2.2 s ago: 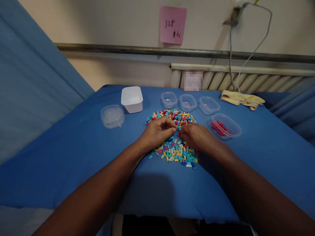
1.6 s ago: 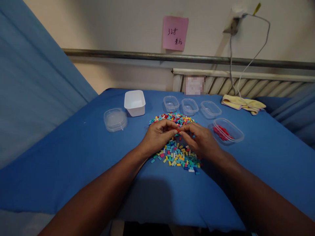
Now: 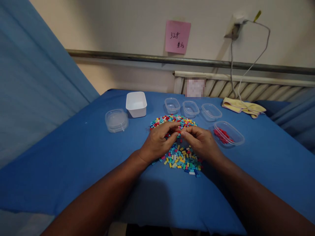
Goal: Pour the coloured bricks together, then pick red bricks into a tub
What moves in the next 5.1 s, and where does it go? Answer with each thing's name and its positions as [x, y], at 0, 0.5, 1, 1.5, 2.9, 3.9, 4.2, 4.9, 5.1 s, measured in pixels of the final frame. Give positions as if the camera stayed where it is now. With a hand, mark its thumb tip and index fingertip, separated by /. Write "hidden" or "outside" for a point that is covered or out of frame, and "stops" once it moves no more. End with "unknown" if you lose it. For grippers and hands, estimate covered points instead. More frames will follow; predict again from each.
left hand: [177, 134]/[180, 125] [177, 135]/[182, 128] [177, 136]/[183, 128] [179, 132]/[180, 123] [180, 132]/[180, 128] stops

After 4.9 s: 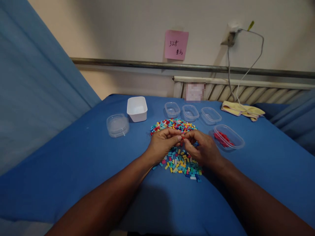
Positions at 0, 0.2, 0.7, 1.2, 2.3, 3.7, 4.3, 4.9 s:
left hand: [185, 138]/[181, 135] [183, 136]/[179, 134] [182, 134]/[178, 131] [182, 136]/[179, 132] [187, 137]/[185, 141] [171, 126]/[170, 127] [185, 139]/[182, 136] [186, 136]/[182, 138]

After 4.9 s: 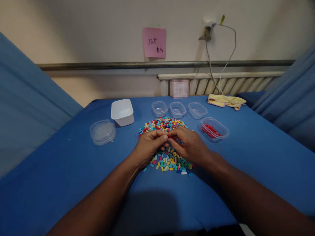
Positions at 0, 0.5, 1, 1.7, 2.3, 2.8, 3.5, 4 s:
left hand: [171, 136]/[169, 138] [171, 136]/[167, 136] [166, 135]/[164, 131] [148, 157]/[153, 158] [146, 151]/[148, 152] [161, 147]/[165, 146] [157, 150]/[165, 146] [157, 152]/[160, 148]
right hand: [169, 140]/[167, 139] [169, 140]/[166, 139] [187, 128]/[183, 127] [171, 153]/[167, 150] [155, 162]/[149, 150] [176, 153]/[172, 148] [175, 146]/[175, 149] [176, 145]/[175, 145]

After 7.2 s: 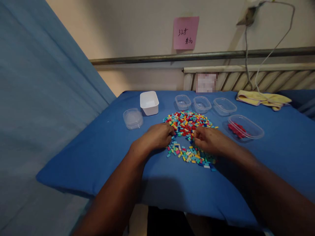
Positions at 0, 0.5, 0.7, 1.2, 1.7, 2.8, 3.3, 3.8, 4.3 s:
left hand: [169, 138]/[174, 139] [171, 135]/[174, 138] [179, 135]/[182, 139] [182, 139]/[182, 144] [183, 141]/[183, 144] [167, 115]/[167, 118] [168, 115]/[168, 118] stops
right hand: [197, 141]/[196, 140] [200, 129]/[198, 131] [196, 128]/[194, 128] [195, 130]/[193, 130] [198, 127]/[197, 129] [196, 130]/[194, 130] [236, 118]/[236, 116] [196, 133]/[188, 133] [201, 136]/[189, 134]

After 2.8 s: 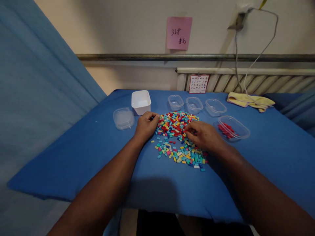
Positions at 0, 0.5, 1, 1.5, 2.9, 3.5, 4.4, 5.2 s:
right hand: [188, 132]/[186, 132] [226, 120]/[226, 118] [187, 135]/[180, 135] [192, 138]/[181, 136] [190, 135]/[187, 136] [229, 123]/[229, 121] [187, 128]/[182, 126] [181, 130]/[178, 130]

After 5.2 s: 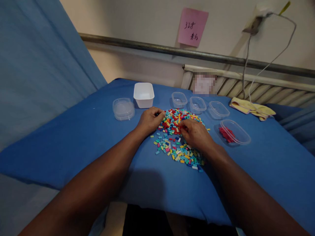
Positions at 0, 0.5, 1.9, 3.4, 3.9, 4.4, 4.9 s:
small red brick: hidden hidden hidden [172, 119] [178, 121] [184, 124] [188, 125]
left hand: [164, 113]/[163, 117] [164, 113]/[164, 116] [166, 127]/[168, 126] [171, 119]/[170, 115] [189, 125]/[183, 126] [186, 125]/[182, 124] [186, 126]/[183, 123]
right hand: [182, 129]/[179, 128] [203, 123]/[200, 122] [183, 130]/[180, 129] [222, 123]/[219, 119] [183, 130]/[180, 127] [188, 128]/[183, 127] [191, 129]/[188, 127]

